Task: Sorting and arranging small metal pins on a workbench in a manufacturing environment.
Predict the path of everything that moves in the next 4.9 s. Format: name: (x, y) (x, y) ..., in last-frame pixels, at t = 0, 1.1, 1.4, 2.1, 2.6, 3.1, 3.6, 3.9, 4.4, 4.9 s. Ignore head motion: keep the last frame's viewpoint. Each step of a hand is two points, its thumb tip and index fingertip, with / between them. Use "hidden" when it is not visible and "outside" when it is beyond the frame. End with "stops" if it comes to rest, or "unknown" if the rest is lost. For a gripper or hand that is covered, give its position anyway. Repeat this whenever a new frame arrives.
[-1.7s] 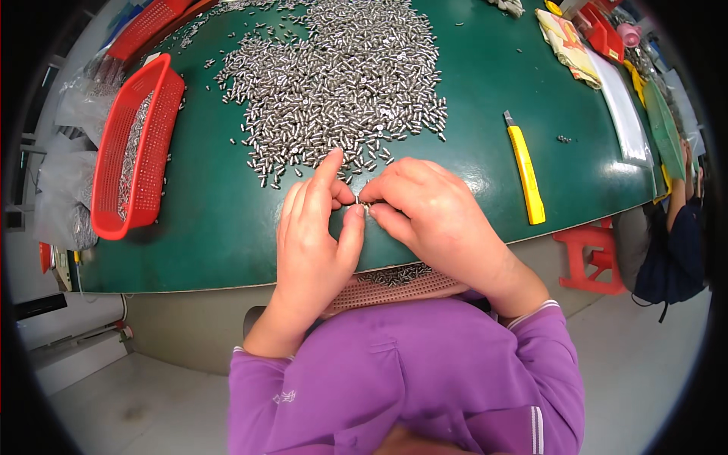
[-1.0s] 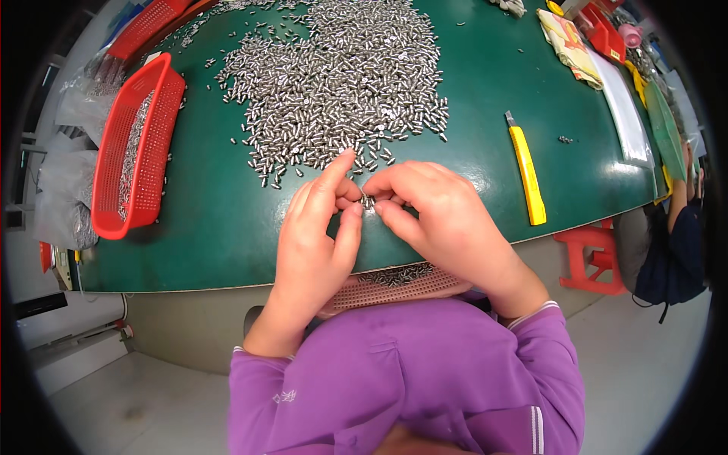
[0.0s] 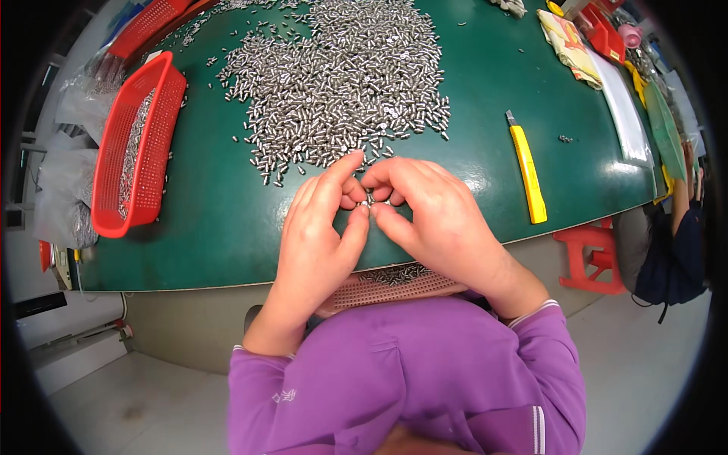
small bunch of metal pins: hidden hidden hidden hidden hidden (378, 167) (369, 197) (366, 194) (367, 199) (370, 205)
left hand: (358, 210)/(359, 155) (354, 203)/(350, 148) (356, 207)/(353, 152) (355, 217)/(354, 150) (333, 207)/(318, 135) (349, 203)/(353, 140) (356, 207)/(358, 147) (358, 208)/(363, 147) (358, 207)/(359, 149) (359, 208)/(369, 156)
right hand: (378, 209)/(377, 189) (382, 199)/(382, 193) (380, 203)/(383, 198) (386, 217)/(387, 200) (369, 225)/(370, 209) (403, 189)/(403, 167) (392, 200)/(386, 187) (393, 198)/(386, 184) (394, 206)/(386, 194) (391, 209)/(389, 198)

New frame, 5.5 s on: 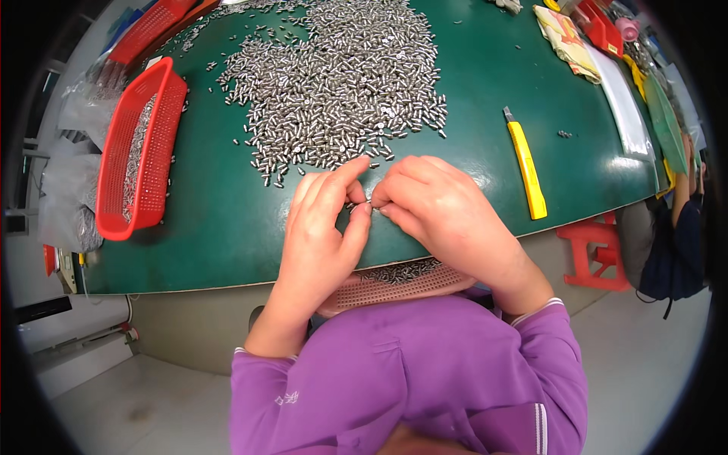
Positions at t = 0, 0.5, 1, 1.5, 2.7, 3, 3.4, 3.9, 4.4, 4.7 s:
left hand: (358, 207)/(368, 160) (359, 210)/(366, 159) (358, 206)/(364, 156) (356, 206)/(364, 157) (354, 216)/(363, 161) (355, 216)/(362, 161) (355, 215)/(362, 161) (335, 211)/(330, 136) (348, 206)/(354, 137) (347, 209)/(354, 145)
right hand: (391, 210)/(388, 200) (391, 204)/(372, 194) (391, 212)/(380, 196) (391, 208)/(395, 197) (378, 215)/(381, 202) (387, 212)/(391, 201) (382, 216)/(385, 203) (381, 232)/(375, 217) (397, 176)/(392, 159) (387, 185)/(388, 178)

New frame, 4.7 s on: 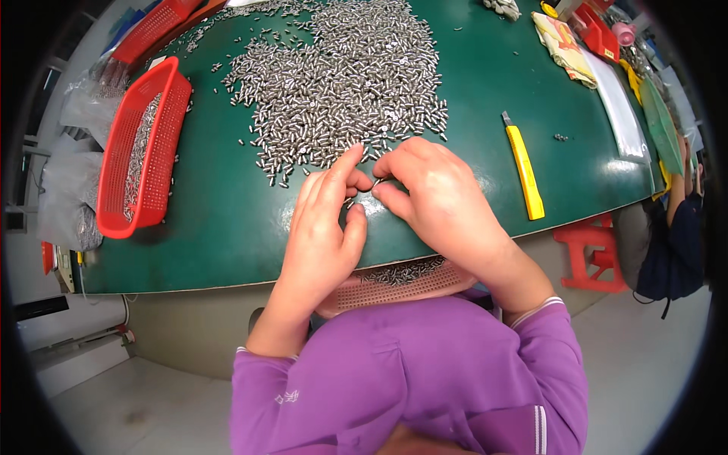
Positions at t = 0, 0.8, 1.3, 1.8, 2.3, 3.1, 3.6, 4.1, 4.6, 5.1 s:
small bunch of metal pins: (374, 184) (371, 209) (370, 209) (369, 207) (369, 208) (368, 211) (365, 211) (368, 211) stops
left hand: (350, 209)/(358, 147) (357, 220)/(367, 146) (355, 216)/(371, 153) (360, 216)/(367, 163) (359, 213)/(367, 161) (356, 219)/(362, 163) (351, 215)/(354, 168) (358, 215)/(357, 166) (360, 221)/(365, 168) (362, 221)/(368, 166)
right hand: (389, 186)/(390, 179) (389, 204)/(395, 197) (388, 210)/(395, 203) (393, 215)/(388, 201) (381, 220)/(397, 202) (384, 219)/(394, 203) (382, 215)/(382, 205) (382, 213)/(381, 203) (383, 221)/(389, 207) (387, 220)/(388, 210)

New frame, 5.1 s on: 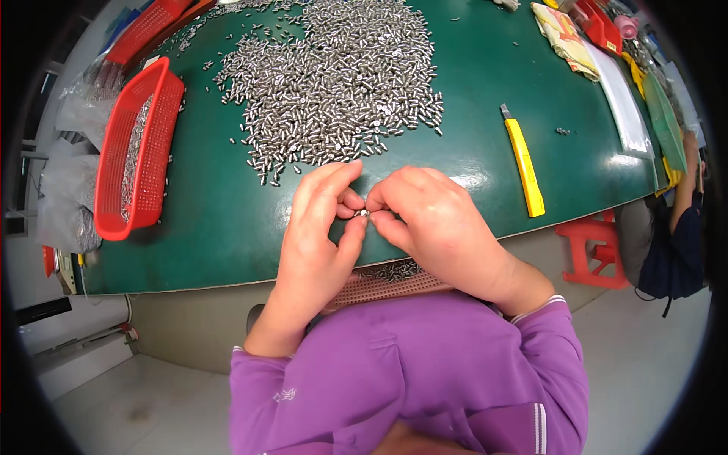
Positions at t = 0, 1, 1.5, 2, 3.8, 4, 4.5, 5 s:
small bunch of metal pins: hidden hidden hidden hidden hidden (365, 182) (368, 192) (368, 197)
right hand: (382, 217)/(382, 207) (382, 220)/(388, 216) (385, 221)/(383, 209) (389, 215)/(392, 206) (400, 179)/(393, 148) (389, 189)/(379, 167) (396, 195)/(389, 182) (389, 197)/(382, 190)

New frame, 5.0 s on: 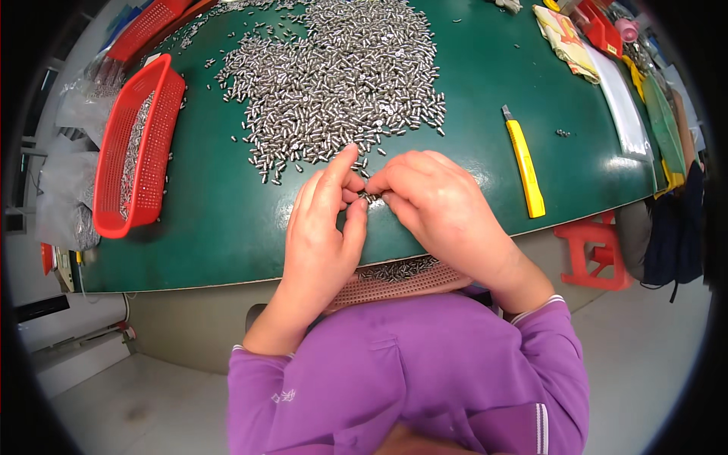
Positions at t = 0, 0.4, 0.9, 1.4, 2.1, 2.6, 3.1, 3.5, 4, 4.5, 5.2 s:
small bunch of metal pins: (370, 197) (368, 196) (369, 197) (373, 205) (375, 204) (371, 205) (374, 206) (362, 210) (363, 205) (370, 207) (372, 206)
left hand: (356, 201)/(353, 143) (354, 205)/(345, 141) (361, 206)/(355, 148) (360, 210)/(359, 154) (359, 209)/(359, 152) (365, 211)/(363, 157) (361, 214)/(360, 154) (366, 215)/(372, 165) (359, 209)/(366, 163) (362, 208)/(364, 163) (359, 209)/(365, 173)
right hand: (391, 197)/(383, 190) (389, 197)/(384, 186) (385, 201)/(389, 193) (389, 205)/(391, 197) (393, 205)/(397, 198) (392, 212)/(391, 199) (393, 209)/(393, 191) (401, 182)/(394, 165) (390, 189)/(385, 179) (399, 206)/(402, 198) (383, 210)/(386, 200)

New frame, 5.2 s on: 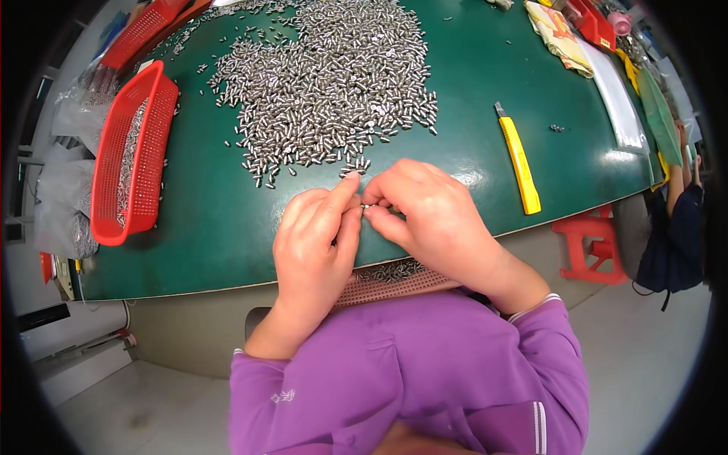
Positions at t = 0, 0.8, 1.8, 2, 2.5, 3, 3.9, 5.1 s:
small bunch of metal pins: hidden hidden hidden hidden hidden (353, 172) (364, 194) (363, 196)
left hand: (353, 210)/(357, 174) (340, 215)/(327, 155) (347, 212)/(320, 147) (344, 211)/(315, 146) (331, 234)/(316, 171) (343, 182)/(327, 126) (351, 204)/(344, 145) (350, 209)/(342, 149)
right hand: (377, 210)/(379, 200) (373, 208)/(373, 198) (369, 208)/(373, 196) (368, 211)/(371, 194) (387, 258)/(383, 240) (371, 180)/(366, 162) (381, 196)/(379, 189) (388, 205)/(378, 188)

